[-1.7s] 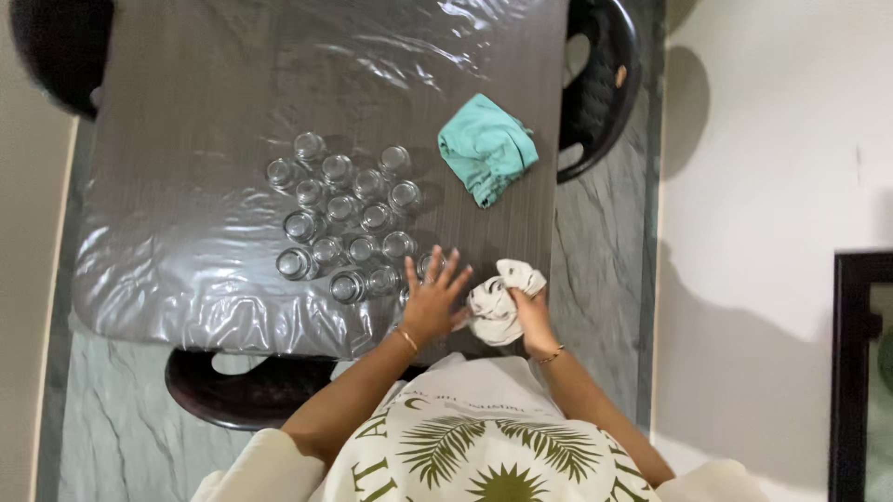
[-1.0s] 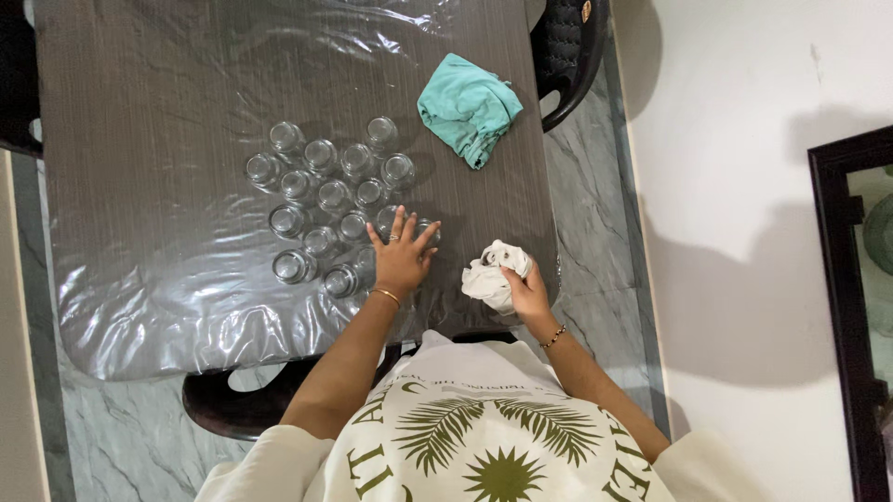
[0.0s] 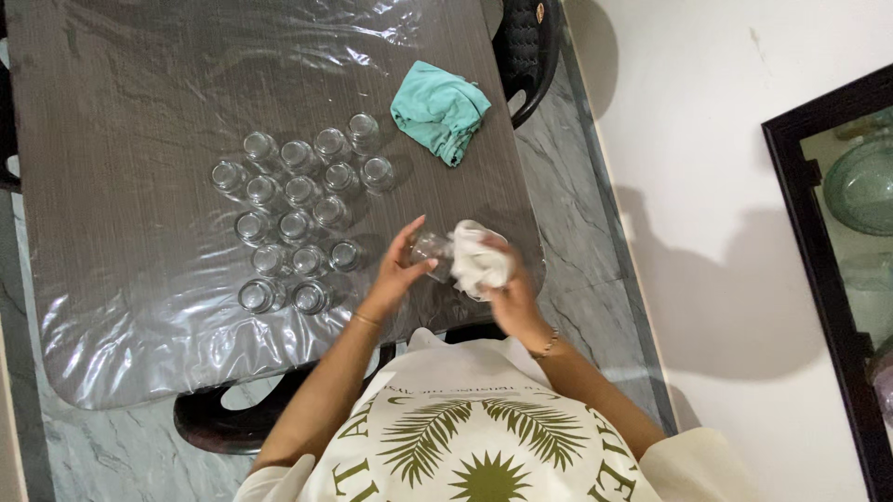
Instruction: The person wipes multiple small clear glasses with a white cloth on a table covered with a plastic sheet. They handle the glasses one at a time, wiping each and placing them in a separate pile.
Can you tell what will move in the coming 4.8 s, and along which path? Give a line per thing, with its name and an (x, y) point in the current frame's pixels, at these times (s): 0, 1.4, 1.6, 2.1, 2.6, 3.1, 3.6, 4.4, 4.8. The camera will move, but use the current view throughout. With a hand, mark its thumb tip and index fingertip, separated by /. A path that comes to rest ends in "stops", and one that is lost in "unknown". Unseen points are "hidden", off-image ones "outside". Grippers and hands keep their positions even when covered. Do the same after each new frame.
white cloth: (477, 258) (447, 294) (453, 282) (492, 246) (482, 341) (520, 360) (504, 353) (482, 252) (434, 236)
small clear glass: (430, 252) (435, 286) (442, 298) (460, 307) (468, 330) (458, 265) (458, 200) (478, 193) (478, 193)
small clear glass: (377, 173) (377, 173) (377, 173) (377, 173) (377, 173) (377, 173) (377, 173) (379, 206) (425, 247)
left hand: (434, 265)/(424, 222) (429, 259)/(440, 257) (454, 284)/(456, 266) (477, 329)/(446, 282) (477, 341)/(451, 303) (466, 279)/(441, 246) (456, 219)/(457, 182) (390, 237)/(378, 203) (430, 257)/(413, 247)
right hand: (477, 281)/(483, 247) (450, 322)/(440, 293) (457, 286)/(455, 271) (508, 255)/(494, 224) (471, 288)/(451, 298) (503, 338)/(499, 355) (502, 316)/(492, 326) (497, 231)/(486, 224) (448, 245)/(438, 222)

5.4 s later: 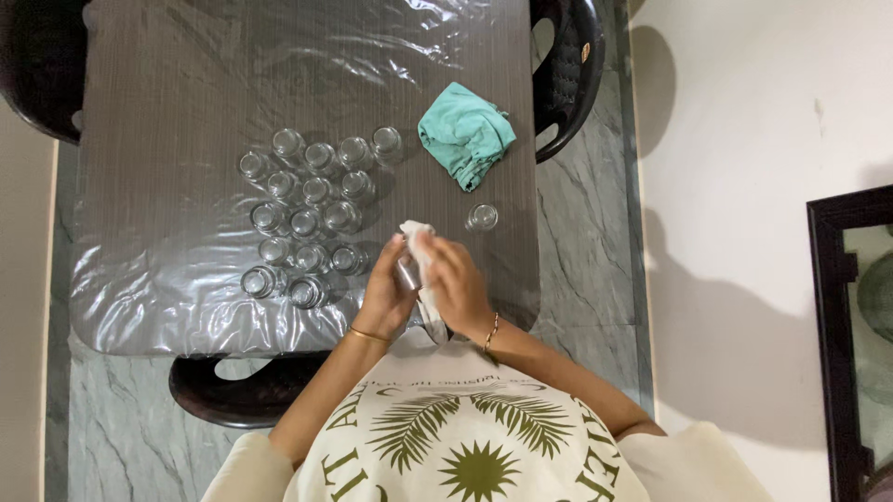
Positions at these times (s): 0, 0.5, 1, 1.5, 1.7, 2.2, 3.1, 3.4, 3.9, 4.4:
white cloth: (423, 265) (456, 271) (429, 302) (484, 251) (448, 257) (445, 286) (442, 290) (450, 284) (449, 259) (440, 255)
small clear glass: (407, 268) (416, 242) (420, 235) (429, 239) (433, 231) (428, 206) (458, 183) stops
small clear glass: (386, 142) (386, 142) (386, 142) (386, 142) (386, 142) (386, 142) (386, 142) (388, 131) (438, 195) (468, 207)
left hand: (391, 235)/(414, 234) (391, 213)/(412, 217) (395, 215)/(423, 214) (412, 219)/(420, 202) (416, 210)/(413, 195) (427, 189)/(418, 185) (434, 168)/(422, 139) (396, 173)/(408, 155) (423, 208)/(430, 199) (433, 202)/(437, 186)
right hand: (427, 271)/(422, 243) (428, 284)/(415, 261) (429, 272)/(409, 246) (438, 264)/(428, 236) (426, 269)/(416, 239) (475, 325)/(470, 307) (468, 301)/(453, 288) (476, 274)/(469, 269) (458, 260)/(462, 237) (436, 278)/(437, 242)

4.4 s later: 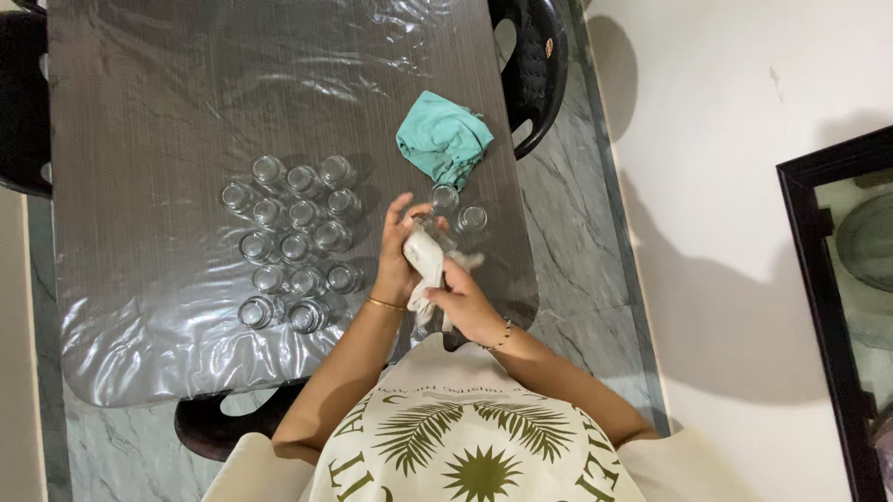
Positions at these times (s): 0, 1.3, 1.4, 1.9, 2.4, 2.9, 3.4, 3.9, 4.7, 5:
white cloth: (427, 272) (442, 263) (478, 254) (467, 267) (450, 276) (450, 296) (471, 301) (503, 320) (478, 288) (455, 259)
small clear glass: (433, 234) (447, 231) (442, 244) (412, 230) (440, 239) (449, 245) (425, 228) (427, 228) (442, 227) (442, 227)
small clear glass: (342, 204) (342, 204) (342, 204) (342, 204) (342, 204) (342, 204) (342, 204) (342, 204) (388, 240) (423, 270)
left hand: (410, 222)/(412, 204) (426, 219)/(434, 212) (429, 216)/(436, 208) (394, 209)/(410, 210) (431, 229)/(427, 197) (442, 240)/(444, 227) (445, 242)/(418, 206) (450, 246)/(420, 207) (404, 256)/(381, 227) (446, 287)/(425, 244)
right hand: (426, 295)/(422, 259) (461, 284)/(441, 257) (449, 291)/(434, 269) (493, 279)/(485, 245) (463, 249)/(444, 253) (467, 243)/(437, 260) (482, 293)/(472, 312) (527, 312)/(506, 308) (474, 305)/(481, 299) (473, 284)/(476, 250)

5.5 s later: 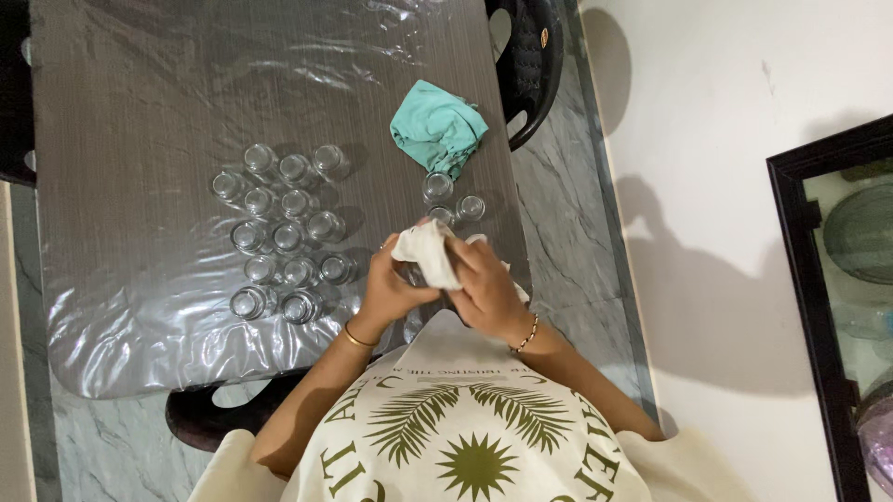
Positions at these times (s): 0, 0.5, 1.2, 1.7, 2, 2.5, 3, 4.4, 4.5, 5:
white cloth: (431, 252) (452, 241) (423, 279) (445, 281) (448, 273) (455, 285) (460, 286) (427, 237) (423, 240) (443, 239)
small clear glass: (419, 262) (424, 256) (437, 245) (432, 242) (445, 236) (397, 217) (393, 189) (412, 193) stops
small clear glass: (329, 160) (329, 160) (329, 160) (329, 160) (329, 160) (329, 160) (329, 160) (413, 245) (410, 249) (424, 249)
left hand: (443, 284)/(426, 231) (411, 247)/(415, 218) (402, 238)/(410, 210) (416, 228)/(425, 208) (429, 224)/(435, 208) (411, 214)/(389, 199) (408, 196)/(396, 172) (401, 234)/(416, 215) (391, 223)/(415, 216) (402, 225)/(422, 213)
right hand: (447, 285)/(441, 262) (466, 254)/(452, 237) (422, 311)/(411, 260) (438, 307)/(419, 281) (458, 278)/(443, 249) (464, 297)/(448, 271) (475, 299)/(462, 269) (455, 276)/(438, 250) (444, 278)/(433, 244) (460, 269)/(447, 236)

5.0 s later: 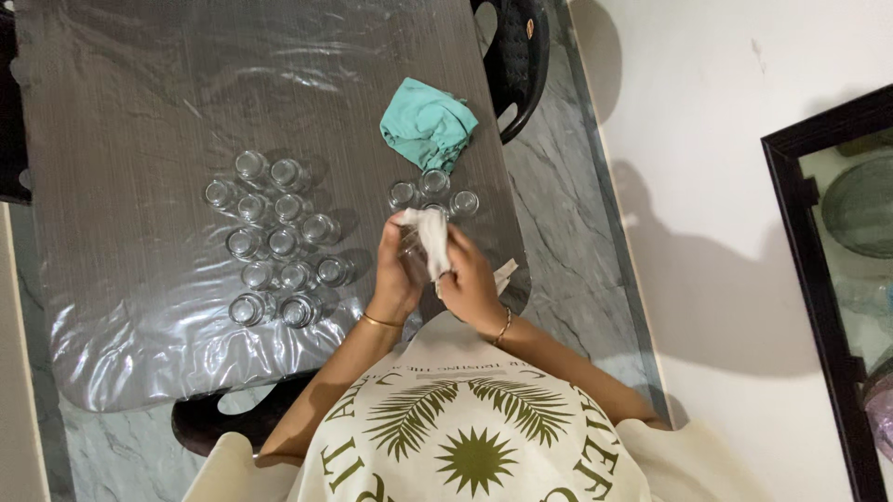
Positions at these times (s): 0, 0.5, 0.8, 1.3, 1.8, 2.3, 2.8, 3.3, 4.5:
white cloth: (433, 240) (446, 244) (436, 252) (433, 261) (436, 258) (457, 275) (472, 283) (476, 285) (421, 273)
small clear glass: (413, 251) (414, 241) (424, 242) (441, 235) (432, 231) (397, 228) (392, 217) (409, 226) (409, 226)
small clear glass: (318, 229) (318, 229) (318, 229) (318, 229) (318, 229) (318, 229) (318, 229) (319, 241) (413, 230)
left hand: (390, 228)/(411, 215) (397, 208)/(409, 212) (412, 218)/(402, 210) (416, 227)/(423, 210) (426, 225)/(438, 205) (397, 212)/(377, 202) (413, 227)/(390, 201) (341, 228)/(318, 204) (380, 225)/(404, 204)
right hand: (451, 270)/(437, 237) (455, 269)/(449, 232) (436, 274)/(432, 256) (452, 279)/(445, 270) (455, 281)/(447, 260) (465, 286)/(451, 274) (486, 288)/(474, 273) (488, 290)/(469, 273) (425, 291)/(410, 261)

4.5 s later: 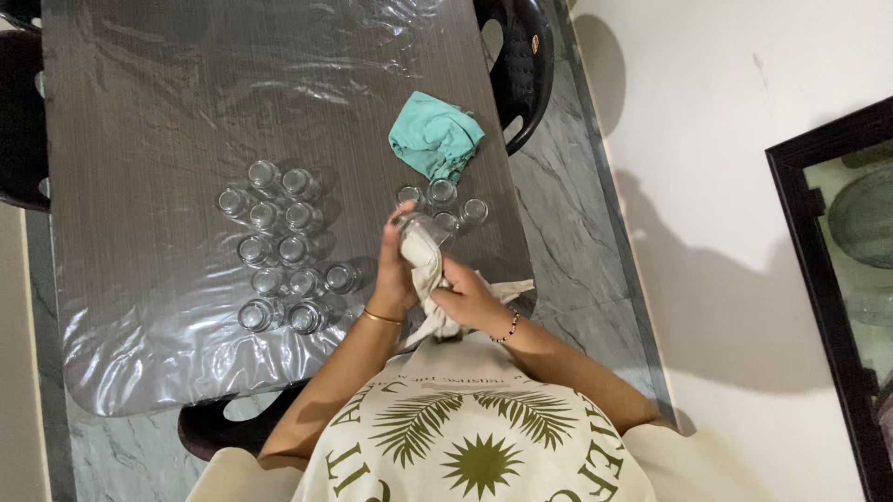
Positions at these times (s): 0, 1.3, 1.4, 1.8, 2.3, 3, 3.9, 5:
white cloth: (428, 276) (434, 241) (440, 232) (464, 242) (436, 256) (467, 287) (472, 288) (419, 258)
small clear glass: (420, 233) (430, 245) (431, 249) (436, 231) (433, 239) (382, 211) (391, 205) (391, 205)
small clear glass: (297, 183) (297, 183) (297, 183) (297, 183) (297, 183) (297, 183) (294, 181) (399, 249)
left hand: (388, 228)/(411, 207) (413, 216)/(427, 211) (409, 216)/(426, 210) (459, 260)/(424, 185) (454, 265)/(420, 190) (405, 230)/(382, 203) (353, 202)/(313, 173) (419, 280)/(404, 226)
right hand: (432, 294)/(417, 264) (437, 282)/(439, 251) (436, 262)/(440, 232) (464, 246)/(456, 238) (458, 274)/(453, 275) (476, 284)/(470, 282) (479, 283)/(468, 279) (444, 289)/(427, 266)

